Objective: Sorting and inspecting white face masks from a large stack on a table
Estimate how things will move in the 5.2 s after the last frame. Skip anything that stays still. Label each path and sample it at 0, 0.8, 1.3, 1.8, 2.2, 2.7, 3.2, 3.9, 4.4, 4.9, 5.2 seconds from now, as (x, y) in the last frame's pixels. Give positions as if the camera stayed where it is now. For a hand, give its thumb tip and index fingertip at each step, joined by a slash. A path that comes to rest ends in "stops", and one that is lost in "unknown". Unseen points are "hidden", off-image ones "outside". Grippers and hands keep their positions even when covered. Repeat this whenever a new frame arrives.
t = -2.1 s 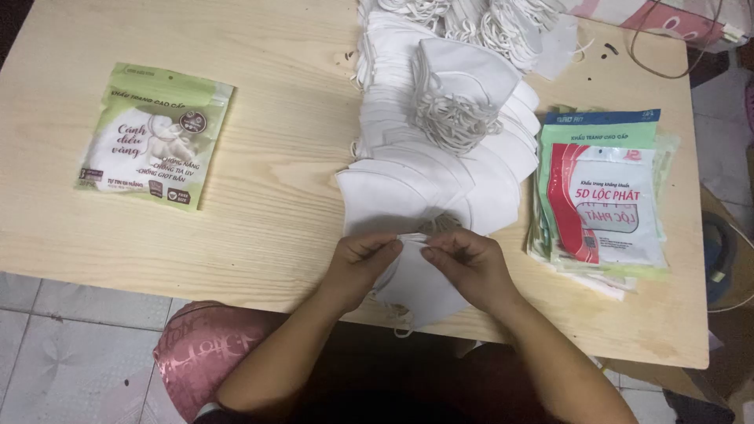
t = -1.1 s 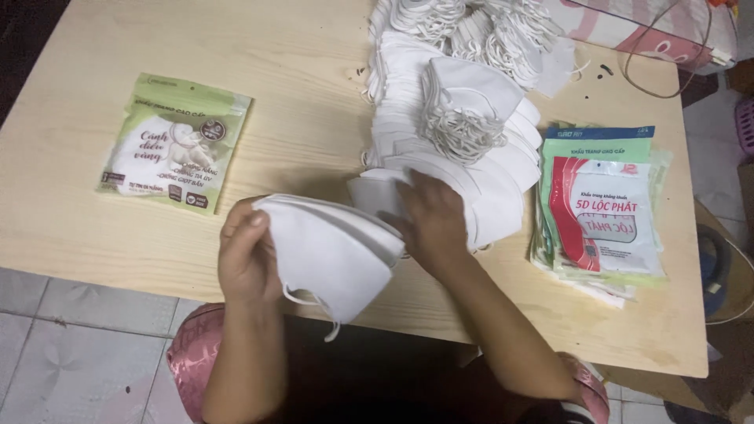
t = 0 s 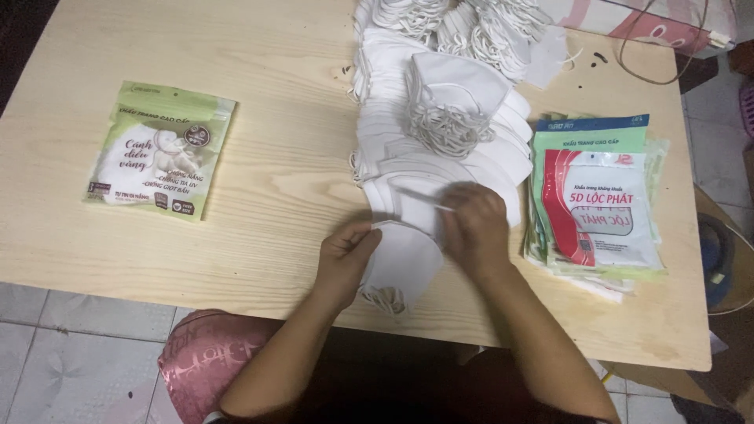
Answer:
white face mask: (422, 207) (416, 268) (415, 269) hidden hidden hidden hidden hidden hidden hidden hidden
white face mask: hidden hidden hidden (427, 203) (429, 202) (428, 204) (471, 208) (422, 260) stops
left hand: (374, 234)/(379, 228) (382, 238)/(389, 234) (394, 246)/(400, 240) (387, 242)/(392, 236) (387, 240)/(390, 236) (385, 241)/(390, 238) (384, 239)/(389, 234) (378, 231)/(384, 225) (377, 234)/(387, 231) stops
right hand: (441, 206)/(442, 201) (434, 247)/(428, 251) (426, 248)/(424, 249) (435, 208)/(445, 184) (446, 204)/(445, 196) (439, 202)/(446, 191) (508, 201)/(518, 195) (450, 242)/(454, 232) (444, 243)/(446, 235) (455, 244)/(456, 237) (444, 244)/(445, 240)

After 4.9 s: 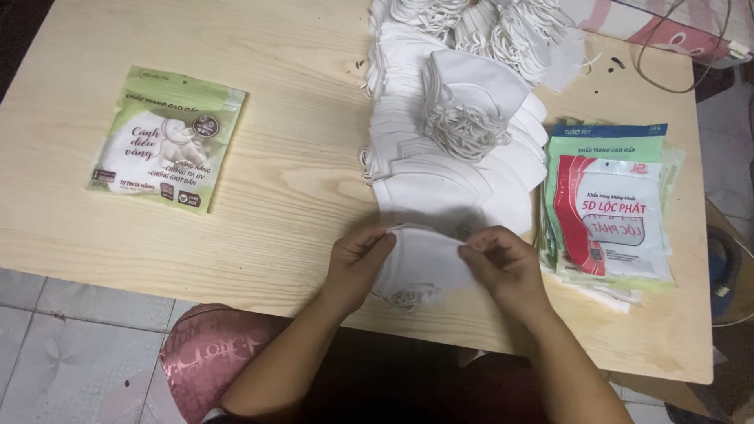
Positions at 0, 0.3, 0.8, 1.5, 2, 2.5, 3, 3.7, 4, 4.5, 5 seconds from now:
bunch of white face masks: (415, 265) (420, 267) (420, 270) (422, 273) (422, 279) (424, 279) (417, 269) (420, 269) (422, 270) (420, 274) (420, 277)
white face mask: hidden hidden hidden hidden (429, 202) (435, 207) (493, 207) (430, 268) (428, 270) hidden hidden
white face mask: hidden hidden hidden hidden hidden hidden hidden hidden hidden (434, 200) (457, 199)
left hand: (389, 238)/(395, 231) (391, 239)/(399, 232) (388, 241)/(396, 232) (400, 250)/(408, 237) (402, 253)/(410, 243) (406, 251)/(410, 244) (395, 241)/(401, 233) (392, 232)/(403, 226) (397, 239)/(405, 228) (396, 247)/(403, 238) (399, 247)/(406, 238)
right hand: (465, 250)/(467, 243) (454, 250)/(456, 247) (447, 251)/(448, 245) (446, 247)/(447, 245) (435, 199)/(442, 189) (451, 207)/(457, 183) (529, 212)/(536, 209) (464, 258)/(464, 257) (460, 259)/(459, 255) (455, 226)/(458, 212) (482, 208)/(493, 202)

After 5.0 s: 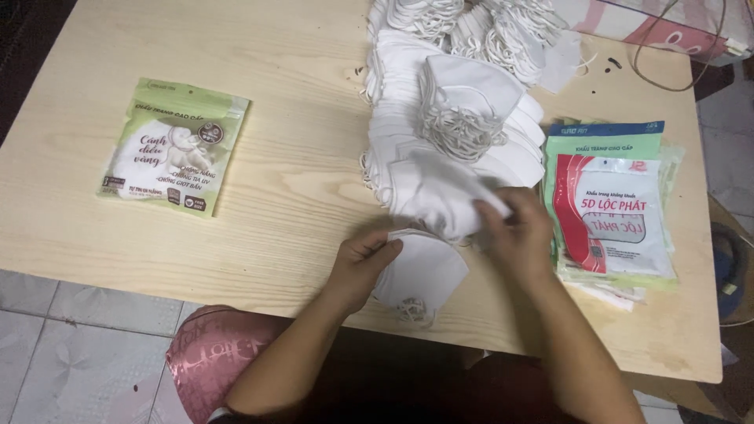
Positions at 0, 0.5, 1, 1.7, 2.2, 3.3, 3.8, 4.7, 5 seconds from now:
white face mask: (454, 196) (444, 262) (428, 262) (423, 266) hidden hidden hidden hidden hidden
white face mask: hidden hidden hidden (435, 190) (432, 188) (439, 260) (425, 263) hidden hidden
left hand: (399, 244)/(405, 236) (394, 231)/(403, 221) (386, 230)/(397, 221) (399, 242)/(404, 225) (399, 239)/(403, 219) (393, 233)/(399, 222) (392, 232)/(398, 218) (395, 239)/(396, 220) (398, 237)/(398, 217)
right hand: (479, 204)/(490, 197) (479, 254)/(482, 237) (464, 252)/(468, 244) (466, 246)/(471, 238) (445, 198)/(456, 171) (475, 250)/(469, 246) (462, 252)/(460, 249) (445, 200)/(456, 176) (446, 205)/(455, 181)

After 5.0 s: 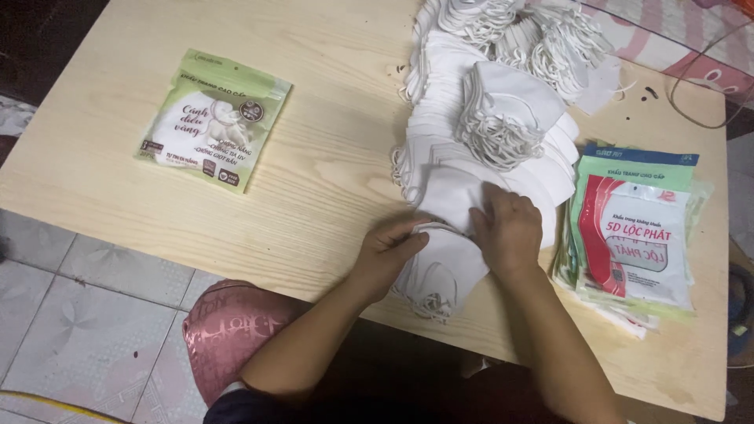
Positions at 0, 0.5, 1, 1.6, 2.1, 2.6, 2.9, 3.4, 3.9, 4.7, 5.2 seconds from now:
white face mask: (459, 198) (524, 225) (455, 267) (449, 265) (444, 268) hidden hidden hidden hidden hidden hidden
white face mask: hidden hidden hidden hidden hidden (471, 193) (488, 197) (476, 257) (454, 263) hidden hidden
left hand: (428, 236)/(429, 216) (424, 235)/(431, 218) (421, 229)/(425, 215) (426, 237)/(427, 218) (427, 242)/(429, 222) (428, 247)/(441, 223) (430, 250)/(444, 242) (418, 244)/(427, 229) (420, 237)/(428, 229) (416, 228)/(425, 229) (413, 231)/(420, 231)
right hand: (475, 211)/(487, 189) (566, 224)/(570, 220) (494, 263)/(489, 255) (489, 260)/(485, 253) (498, 253)/(497, 242) (486, 220)/(508, 190) (525, 213)/(529, 210) (510, 263)/(509, 262) (482, 264)/(479, 262) (487, 208)/(507, 189) (505, 207)/(515, 195)

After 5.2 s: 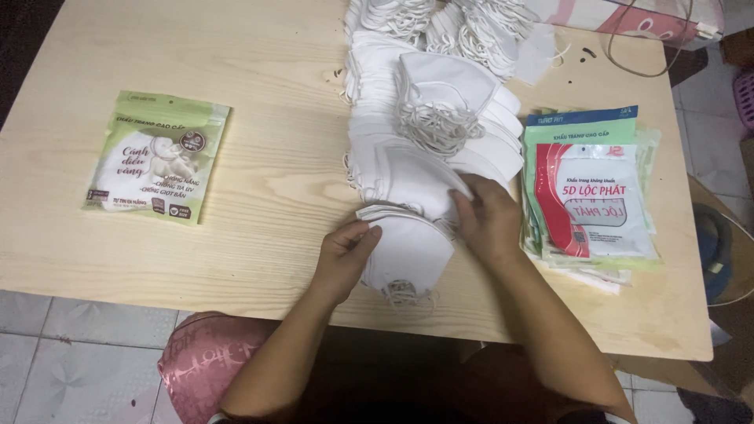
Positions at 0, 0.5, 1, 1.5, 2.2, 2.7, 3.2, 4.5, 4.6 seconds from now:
white face mask: (426, 181) (469, 198) (421, 253) (413, 250) (415, 248) hidden hidden hidden hidden
white face mask: hidden hidden hidden hidden hidden (414, 177) (420, 179) (420, 247) (416, 248)
right hand: (453, 192)/(460, 179) (513, 207)/(523, 187) (454, 246)/(450, 232) (448, 247)/(444, 233) (452, 237)/(451, 226) (452, 207)/(454, 193) (439, 187)/(453, 184) (445, 255)/(449, 249) (441, 255)/(446, 253)

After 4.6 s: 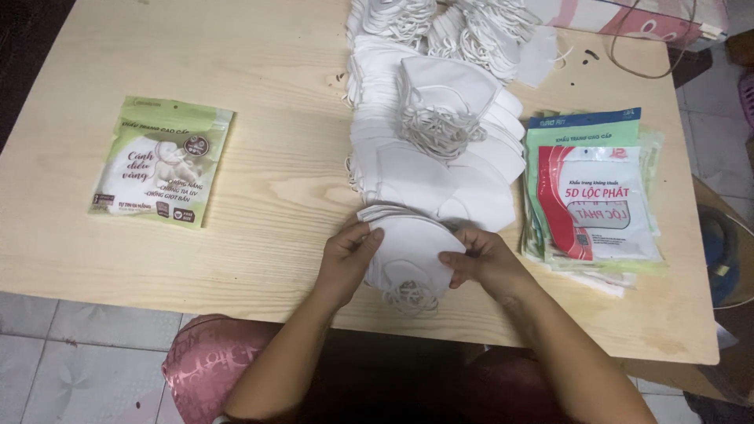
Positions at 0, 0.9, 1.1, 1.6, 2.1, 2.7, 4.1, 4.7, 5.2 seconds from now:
bunch of white face masks: (409, 253) (404, 252) (407, 247) (412, 213) (418, 211) (405, 229) (407, 241) stops
white face mask: hidden (418, 185) (480, 175) (419, 212) (421, 208) (408, 228) (412, 243) (417, 240) (409, 244)
left hand: (376, 231)/(384, 223) (371, 223)/(377, 216) (370, 220)/(376, 214) (383, 180)/(389, 174) (378, 191)/(384, 173) (366, 205)/(379, 191) (368, 217)/(390, 216) (360, 216)/(379, 220) (364, 213)/(384, 219)
right hand: (442, 259)/(447, 257) (449, 188)/(455, 180) (517, 186)/(521, 179) (457, 207)/(461, 194) (458, 201)/(460, 190) (445, 216)/(448, 203) (446, 234)/(448, 229) (456, 225)/(458, 218) (442, 232)/(443, 225)

